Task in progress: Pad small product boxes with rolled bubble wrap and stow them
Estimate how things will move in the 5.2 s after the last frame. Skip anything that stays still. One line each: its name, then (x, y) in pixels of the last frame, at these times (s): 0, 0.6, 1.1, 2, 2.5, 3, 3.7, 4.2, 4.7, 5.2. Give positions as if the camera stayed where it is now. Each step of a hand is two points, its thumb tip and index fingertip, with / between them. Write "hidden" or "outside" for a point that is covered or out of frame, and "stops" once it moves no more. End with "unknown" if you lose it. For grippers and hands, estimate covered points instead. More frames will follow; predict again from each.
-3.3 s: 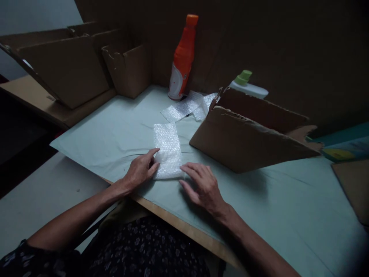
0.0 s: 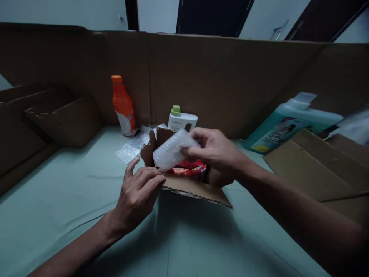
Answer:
bubble wrap strip: (173, 150) (154, 154) (153, 153) (153, 153) (153, 153) (153, 153) (153, 153) hidden hidden hidden
cardboard box with red packets: (187, 169) (182, 164) (182, 163) (174, 175) (73, 181) (19, 167) (17, 158) (27, 158) stops
cardboard box with red and pink packets: (311, 168) (311, 168) (311, 168) (311, 168) (311, 168) (311, 168) (311, 168) (311, 168) (311, 168) (321, 171)
left hand: (158, 180)/(165, 180) (159, 175)/(164, 176) (140, 173)/(138, 153) (140, 207)/(132, 174) (34, 199)/(45, 187) (3, 213)/outside (21, 198)/(14, 188) unknown
right hand: (182, 150)/(185, 148) (156, 160)/(161, 160) (211, 148)/(209, 150) (197, 203)/(199, 189) (116, 215)/(118, 184) (45, 200)/(49, 172) (42, 198)/(45, 174) (68, 233)/(76, 213) (262, 179)/(261, 165) (318, 168)/(327, 180)

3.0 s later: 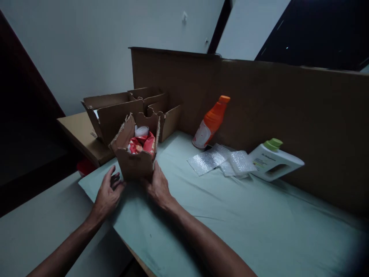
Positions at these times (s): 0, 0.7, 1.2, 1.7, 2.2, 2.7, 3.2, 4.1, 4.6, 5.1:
cardboard box with red packets: (137, 148) (133, 139) (137, 141) stops
cardboard box with red and pink packets: outside outside outside outside outside outside (304, 269) (317, 245) (322, 234) (323, 231)
bubble wrap strip: (205, 161) (205, 161) (205, 161) (205, 161) (205, 161) (205, 161) (205, 161) (205, 161) (205, 161) (214, 175)
left hand: (125, 178)/(116, 165) (128, 170)/(124, 159) unknown
right hand: (142, 181)/(149, 159) (136, 176)/(140, 157) (153, 220)/(158, 204) outside outside unknown

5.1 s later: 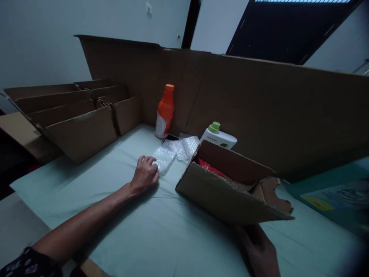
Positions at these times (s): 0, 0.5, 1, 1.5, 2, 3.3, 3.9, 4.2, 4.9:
bubble wrap strip: (164, 157) (157, 211) (155, 206) (155, 217) (149, 213) (180, 228) (210, 176) hidden hidden
left hand: (156, 172)/(157, 172) (158, 261)/(157, 261) (139, 267)/(156, 230) (138, 229)/(145, 210) (133, 241)/(147, 226) (163, 218)/(166, 190) (184, 190)/(195, 189) (185, 188)/(196, 186) (184, 189)/(184, 165)
right hand: (237, 222)/(239, 217) (239, 237)/(240, 231) (165, 239)/(160, 239) (174, 255)/(167, 244) (158, 240)/(149, 233) (191, 241)/(186, 234) (223, 174)/(216, 172) (197, 179)/(190, 177) (258, 223)/(266, 210)

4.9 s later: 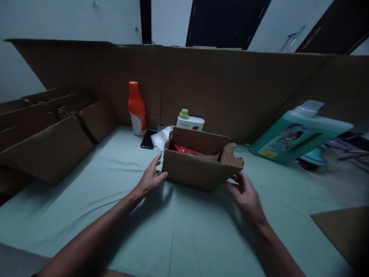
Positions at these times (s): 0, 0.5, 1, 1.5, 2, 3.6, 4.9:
cardboard box with red and pink packets: (199, 160) (192, 170) (105, 162) (107, 131) (109, 122) (107, 123) (107, 123)
cardboard box with white and purple packs: (346, 235) (346, 235) hidden hidden hidden (282, 211) hidden
left hand: (166, 173)/(163, 153) (158, 203)/(157, 175) (90, 208)/(78, 187) (117, 165)/(104, 150) (118, 147)/(113, 140) (142, 186)/(143, 178) (169, 157)/(170, 148)
right hand: (224, 179)/(229, 169) (210, 193)/(213, 185) (133, 165)/(136, 153) (119, 149)/(120, 138) (122, 152)/(117, 146) (274, 197)/(274, 196) unknown

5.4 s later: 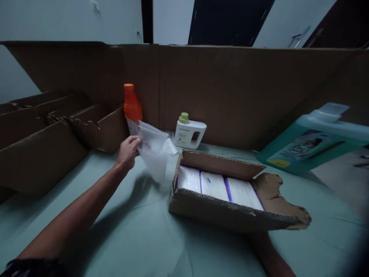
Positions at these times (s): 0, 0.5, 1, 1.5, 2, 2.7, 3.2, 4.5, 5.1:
cardboard box with white and purple packs: hidden (222, 187) (209, 173) (203, 166) stops
long bubble wrap strip: (153, 150) (125, 228) (120, 233) (127, 220) (120, 229) (129, 207) (133, 199) (128, 214) (130, 224)
left hand: (141, 139)/(142, 140) (120, 195)/(122, 180) (166, 186)/(172, 169) (96, 235)/(112, 212) (79, 265)/(90, 266) (98, 265)/(104, 264) (118, 229)/(125, 199) (113, 231)/(118, 215) (115, 228)/(120, 213)

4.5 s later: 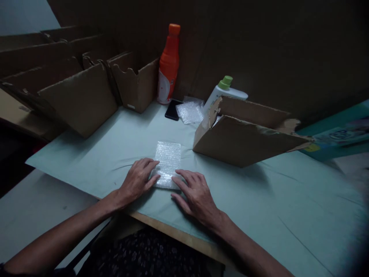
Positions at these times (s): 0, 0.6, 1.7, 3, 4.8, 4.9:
long bubble wrap strip: (167, 165) (168, 171) (228, 197) (196, 167) (215, 200) (215, 200)
left hand: (156, 174)/(159, 164) (158, 172)/(160, 163) (225, 131)/(234, 124) (212, 179)/(199, 169) unknown
right hand: (174, 191)/(171, 179) (173, 190)/(170, 178) (247, 203)/(234, 191) (203, 186)/(204, 179) (243, 202)/(244, 206) (242, 202)/(242, 206)

